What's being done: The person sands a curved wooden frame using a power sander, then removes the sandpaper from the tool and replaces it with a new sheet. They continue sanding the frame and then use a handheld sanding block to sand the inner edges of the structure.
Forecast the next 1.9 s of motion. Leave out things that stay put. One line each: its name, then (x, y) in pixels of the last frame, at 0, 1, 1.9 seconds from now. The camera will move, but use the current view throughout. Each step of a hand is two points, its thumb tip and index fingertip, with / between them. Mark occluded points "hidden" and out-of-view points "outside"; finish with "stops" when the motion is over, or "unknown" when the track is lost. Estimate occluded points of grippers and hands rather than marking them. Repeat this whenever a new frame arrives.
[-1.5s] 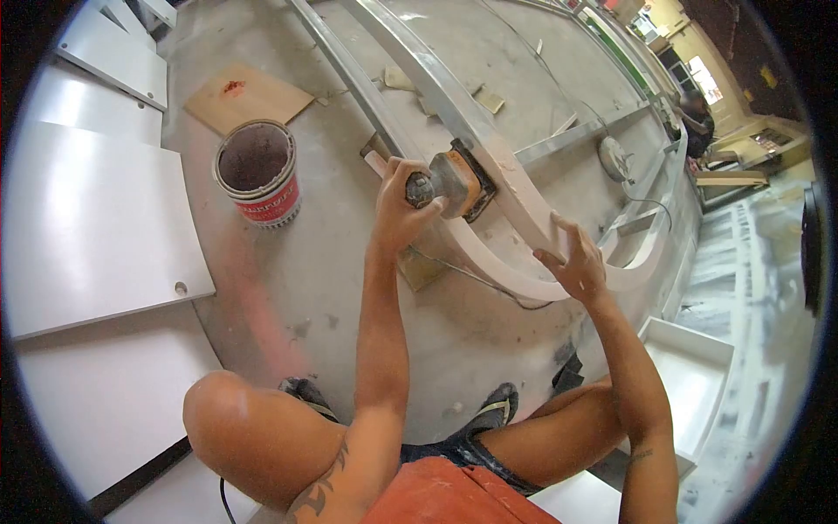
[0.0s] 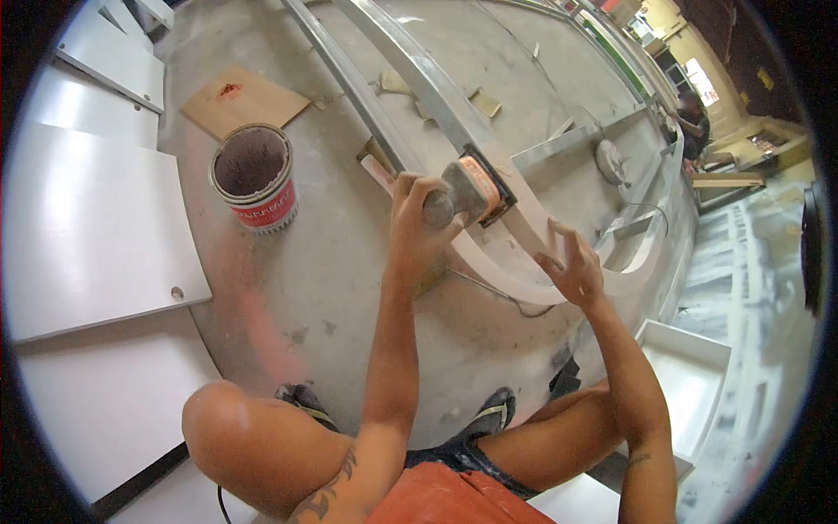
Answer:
orange and grey power sander: (469, 193) (426, 151) (488, 210)
left hand: (456, 213)/(442, 185) (423, 158)/(399, 138) (474, 235)/(465, 210)

